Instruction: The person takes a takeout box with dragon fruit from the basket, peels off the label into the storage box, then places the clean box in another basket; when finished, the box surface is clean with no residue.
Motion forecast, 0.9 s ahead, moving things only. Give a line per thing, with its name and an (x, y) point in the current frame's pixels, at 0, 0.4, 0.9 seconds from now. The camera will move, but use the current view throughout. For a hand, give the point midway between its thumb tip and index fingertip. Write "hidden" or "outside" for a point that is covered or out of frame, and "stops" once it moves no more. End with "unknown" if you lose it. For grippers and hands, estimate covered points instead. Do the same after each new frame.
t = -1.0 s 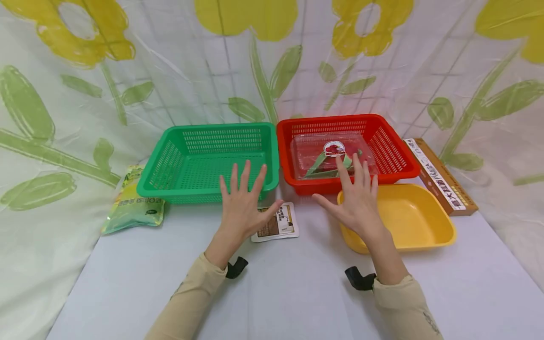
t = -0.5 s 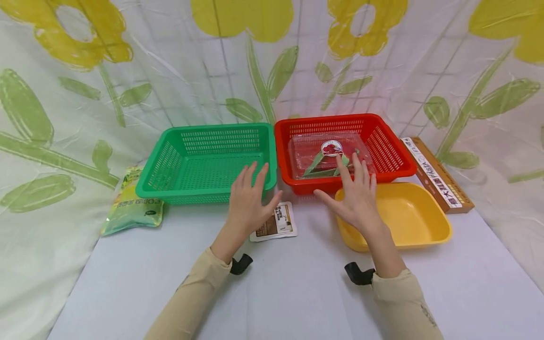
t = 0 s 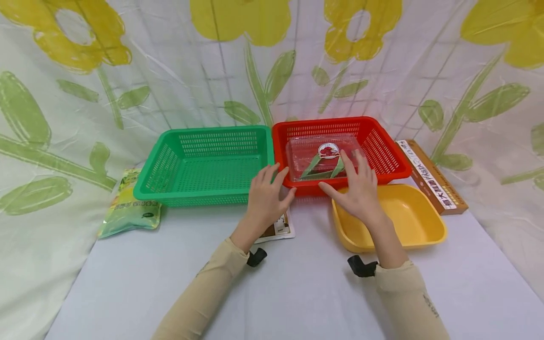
right hand: (328, 168) (342, 150) (350, 133)

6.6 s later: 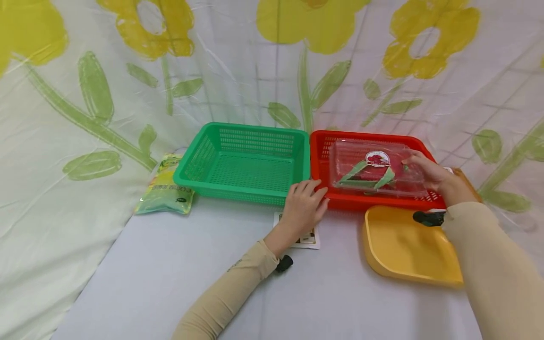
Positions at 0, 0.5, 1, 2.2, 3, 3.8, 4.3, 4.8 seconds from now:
clear takeout box with dragon fruit: (377, 167) (383, 165) (386, 159) (352, 199) (322, 252) (312, 264) stops
round red and white label: (377, 159) (384, 155) (388, 147) (354, 187) (322, 239) (310, 255) stops
left hand: (324, 195) (324, 194) (324, 195) (261, 188) (244, 180) (249, 184) (251, 190) (264, 208)
right hand: (401, 155) (409, 152) (413, 145) (383, 176) (355, 223) (344, 240) stops

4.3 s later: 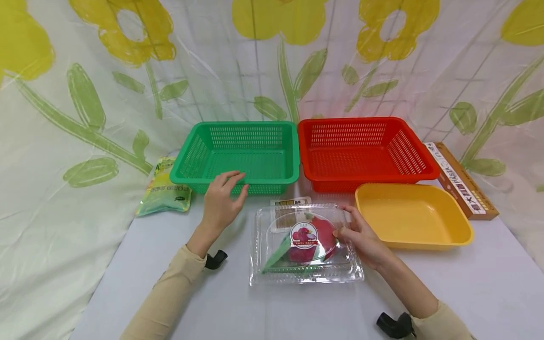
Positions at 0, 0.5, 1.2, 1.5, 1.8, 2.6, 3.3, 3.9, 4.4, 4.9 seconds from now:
left hand: (243, 181) (256, 197) (267, 218) stops
right hand: (332, 220) (334, 218) (333, 217) (335, 208) (336, 205) (323, 215) (307, 227) (307, 227) (308, 227) (313, 219)

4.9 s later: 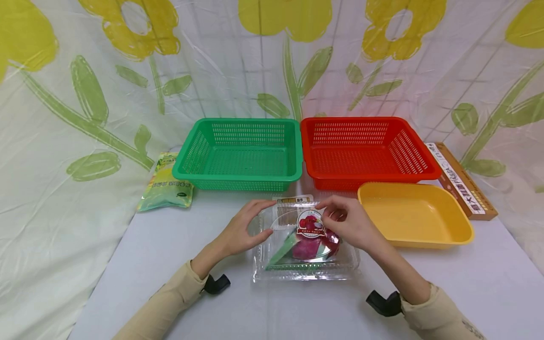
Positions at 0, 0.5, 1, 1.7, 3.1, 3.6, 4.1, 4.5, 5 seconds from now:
round red and white label: (311, 224) (328, 209) (363, 192) (383, 197) (388, 214) stops
right hand: (316, 217) (335, 201) (372, 185) (389, 189) (394, 198) (381, 199) (355, 189) (333, 181) (309, 180)

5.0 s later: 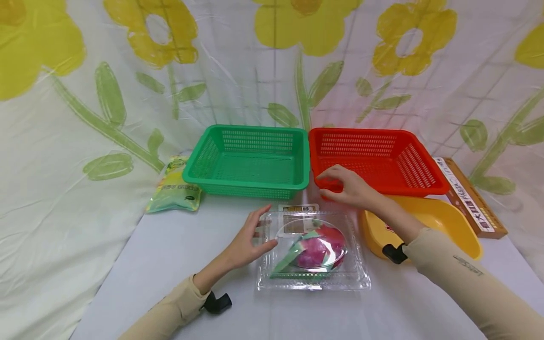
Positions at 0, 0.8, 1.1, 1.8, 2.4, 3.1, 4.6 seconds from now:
clear takeout box with dragon fruit: (313, 249) (313, 250) (312, 251) (307, 249) (300, 252) (282, 250) (247, 165)
left hand: (271, 223) (267, 232) (265, 233) (261, 223) (261, 222) (243, 219) (204, 149)
right hand: (316, 188) (302, 188) stops

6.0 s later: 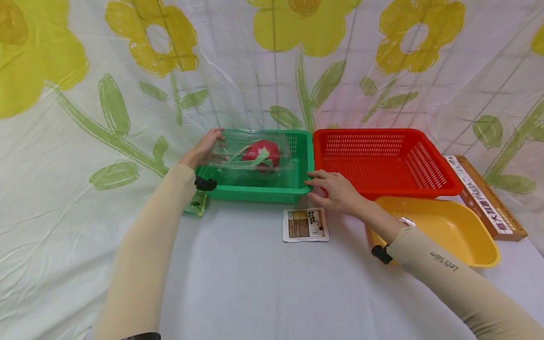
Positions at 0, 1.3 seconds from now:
left hand: (220, 133) (234, 123)

